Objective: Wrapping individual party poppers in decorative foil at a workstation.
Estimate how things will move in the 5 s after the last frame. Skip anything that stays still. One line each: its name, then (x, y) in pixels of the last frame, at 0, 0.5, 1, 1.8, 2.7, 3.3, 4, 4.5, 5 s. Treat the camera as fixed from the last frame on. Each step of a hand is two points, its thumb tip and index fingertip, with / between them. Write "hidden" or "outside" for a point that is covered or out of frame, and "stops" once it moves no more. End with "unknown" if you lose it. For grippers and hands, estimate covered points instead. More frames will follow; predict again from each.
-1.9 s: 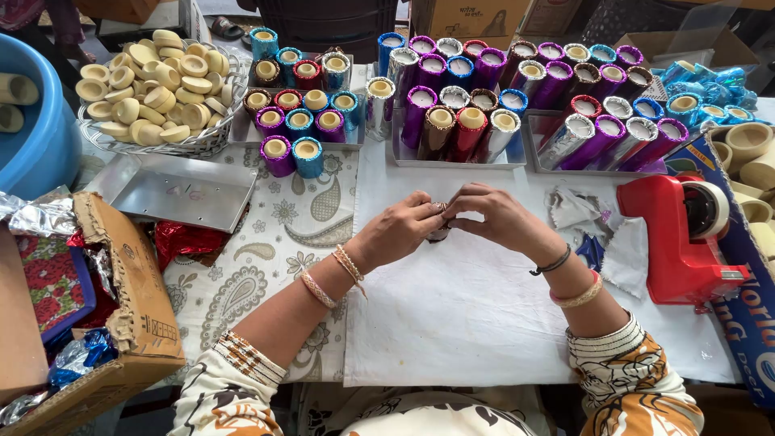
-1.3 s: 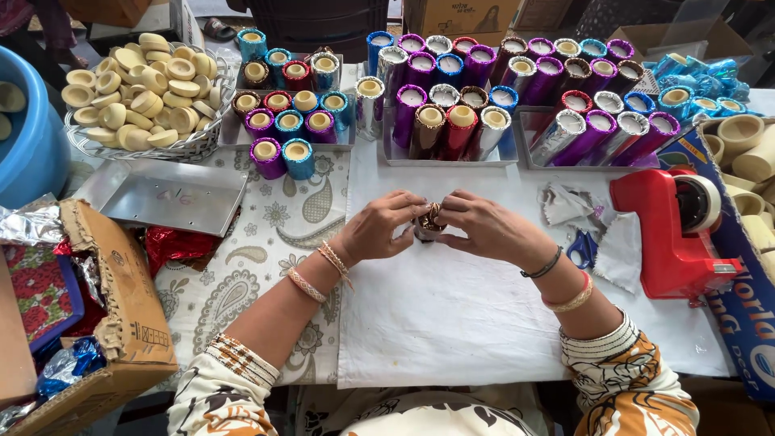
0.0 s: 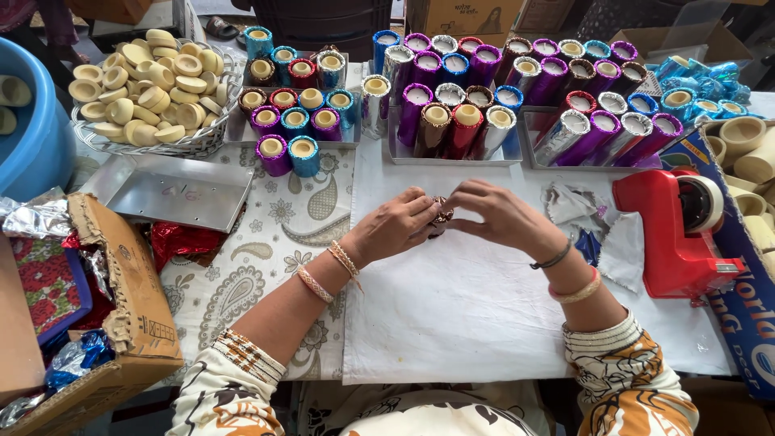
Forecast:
strip of clear tape: hidden hidden hidden (728, 239) (713, 280) (492, 206) (442, 200) hidden hidden
right hand: (449, 227)/(447, 209) (689, 223)/(694, 219) (730, 254)/(736, 260) (738, 255)/(741, 263) (720, 276)/(720, 278) (489, 212)/(493, 210) (444, 199)/(450, 203) (444, 202)/(447, 184) (450, 202)/(452, 190)

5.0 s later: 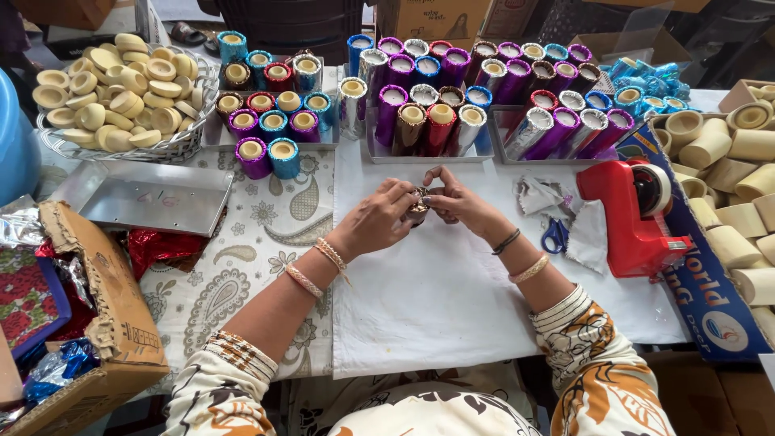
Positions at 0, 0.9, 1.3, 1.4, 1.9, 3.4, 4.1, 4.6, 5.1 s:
strip of clear tape: hidden hidden hidden hidden hidden hidden (677, 222) (679, 247) (667, 261)
left hand: (409, 222)/(416, 199) (416, 204)/(400, 185) (420, 213)/(415, 196) (423, 215)/(415, 197) (411, 220)/(415, 197) stops
right hand: (425, 196)/(426, 185) (428, 188)/(419, 173) (425, 192)/(419, 187) (425, 193)/(419, 187) (435, 202)/(423, 195) (684, 242)/(694, 248) (689, 229)/(690, 237) (680, 249)/(698, 248) (673, 256)/(684, 261)

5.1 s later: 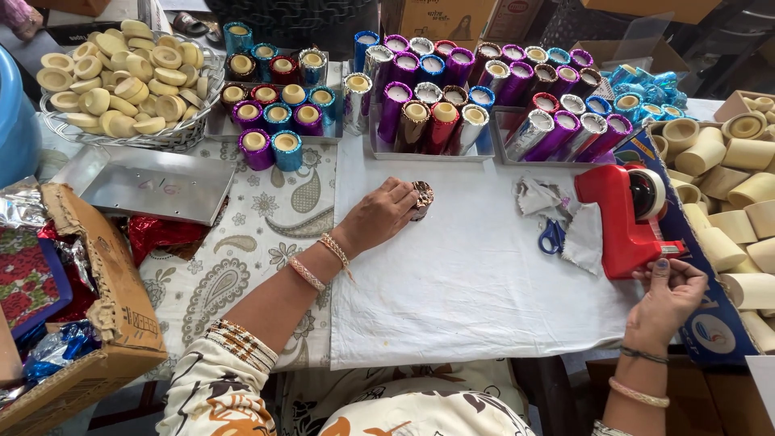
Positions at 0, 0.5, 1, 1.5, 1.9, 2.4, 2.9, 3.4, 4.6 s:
brown foil-wrapped party popper: (420, 199) (422, 197) (423, 197) (423, 197) (422, 198) (422, 201) (422, 196) (427, 195) (415, 177)
strip of clear tape: (656, 263) (556, 246) (460, 189) (434, 188) (423, 187) hidden hidden hidden hidden
left hand: (411, 215)/(417, 197) (413, 213)/(417, 197) (414, 214)/(419, 195) (417, 212)/(420, 196) (418, 212)/(417, 199) (420, 211)/(416, 202) (420, 208)/(423, 187) (418, 210)/(418, 188) (406, 199)/(404, 166)
right hand: (662, 258)/(672, 264) (564, 247)/(568, 238) (461, 194)/(457, 186) (441, 189)/(438, 184) (427, 190)/(427, 190) (424, 189)/(420, 188) (423, 193)/(428, 170) (429, 186)/(430, 175) (430, 188)/(428, 157)

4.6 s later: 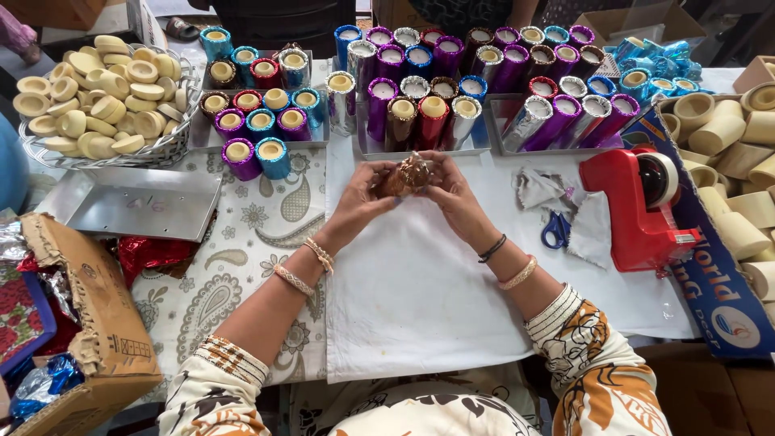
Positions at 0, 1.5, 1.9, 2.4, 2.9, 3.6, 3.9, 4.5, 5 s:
brown foil-wrapped party popper: (406, 177) (398, 193) (398, 195) (401, 177) stops
left hand: (398, 201)/(394, 166) (399, 200)/(390, 169) (397, 194)/(397, 182) (401, 173)/(401, 160) (403, 173)/(405, 159) (405, 174)/(401, 160) (404, 176)/(400, 165) (411, 177)/(409, 165) (400, 171)/(401, 167)
right hand: (422, 188)/(419, 155) (401, 192)/(404, 182) (404, 183)/(404, 172) (415, 167)/(407, 151) (413, 162)/(410, 153) (408, 165)/(404, 150) (406, 163)/(404, 144) (415, 184)/(412, 178) (414, 185)/(410, 178)

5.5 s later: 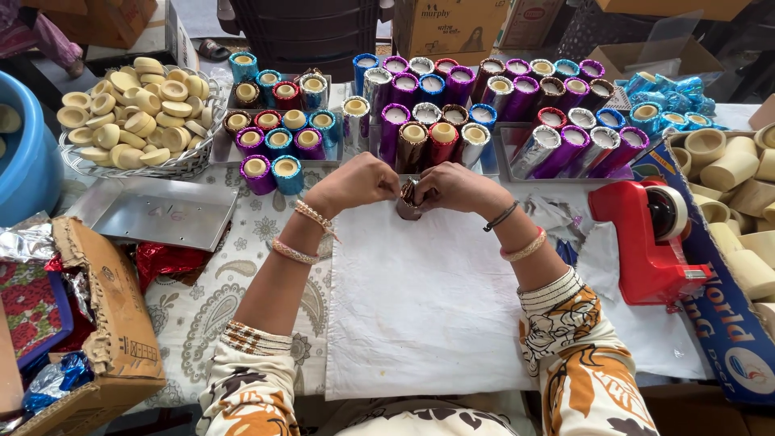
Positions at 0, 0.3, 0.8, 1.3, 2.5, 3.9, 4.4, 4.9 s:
left hand: (391, 197)/(399, 193) (397, 200)/(404, 198) (402, 203)/(406, 203) (402, 210)/(409, 200) (396, 203)/(404, 201) (404, 187)/(406, 178) stops
right hand: (423, 210)/(418, 205) (423, 210)/(418, 205) (421, 209)/(416, 201) (421, 209)/(416, 198) (425, 206)/(420, 196) (415, 193)/(414, 180) (417, 176)/(421, 173) (414, 188)/(422, 182)

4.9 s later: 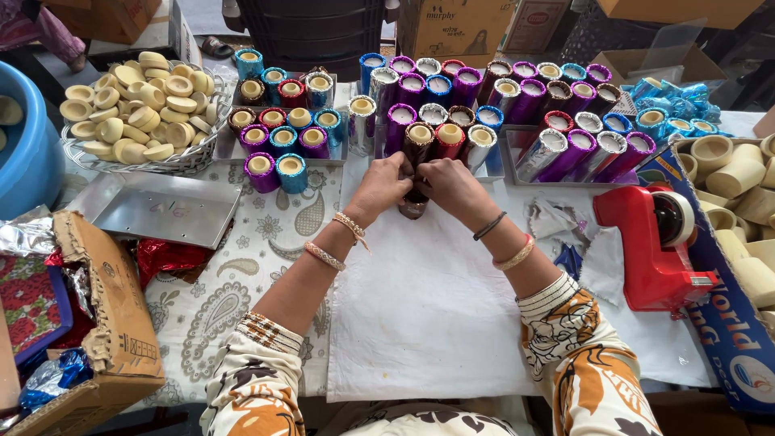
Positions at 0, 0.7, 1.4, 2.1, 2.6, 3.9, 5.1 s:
left hand: (408, 181)/(408, 174) (409, 182)/(408, 179) (412, 179)/(408, 170) (403, 201)/(408, 189) (407, 201)/(412, 191) (412, 182)/(410, 178) (411, 185)/(408, 180)
right hand: (419, 186)/(426, 180) (421, 185)/(428, 178) (436, 171)/(439, 159) (430, 201)/(425, 192) (428, 205)/(424, 195) (428, 183)/(431, 177) (418, 192)/(425, 179)

